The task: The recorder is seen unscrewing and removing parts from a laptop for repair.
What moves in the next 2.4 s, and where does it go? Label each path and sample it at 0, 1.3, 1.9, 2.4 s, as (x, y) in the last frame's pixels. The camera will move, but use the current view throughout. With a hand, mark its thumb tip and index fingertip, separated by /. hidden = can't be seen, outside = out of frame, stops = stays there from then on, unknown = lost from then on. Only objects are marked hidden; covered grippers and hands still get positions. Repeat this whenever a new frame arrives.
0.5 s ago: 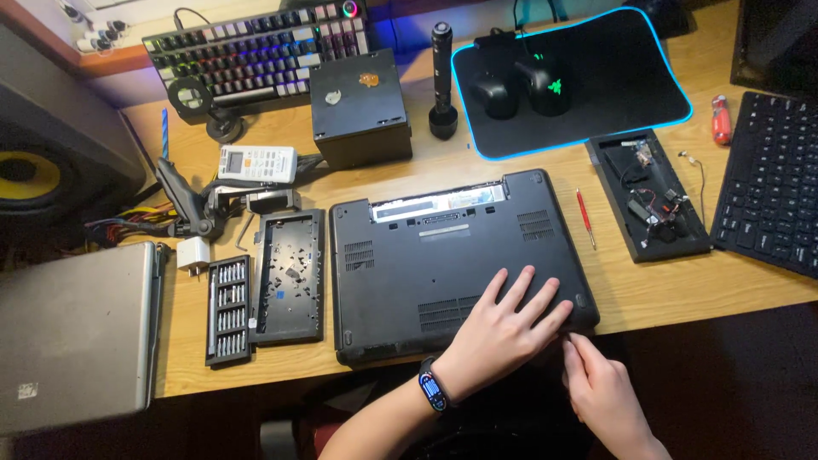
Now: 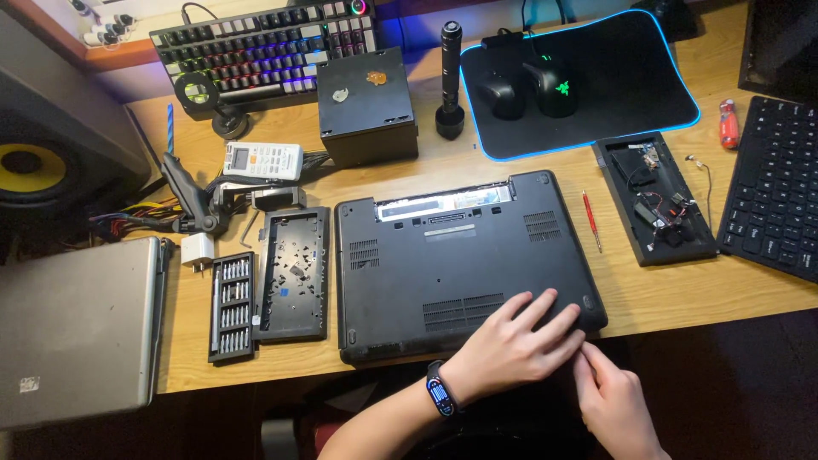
small yellow-handled tool: hidden (545, 414) (502, 404) hidden
left hand: (558, 349)/(575, 328) (499, 359)/(509, 339) (460, 364)/(448, 336) (416, 360)/(378, 319)
right hand: (578, 358)/(578, 338) (537, 357)/(521, 366) (503, 362)/(483, 372) (475, 360)/(471, 392)

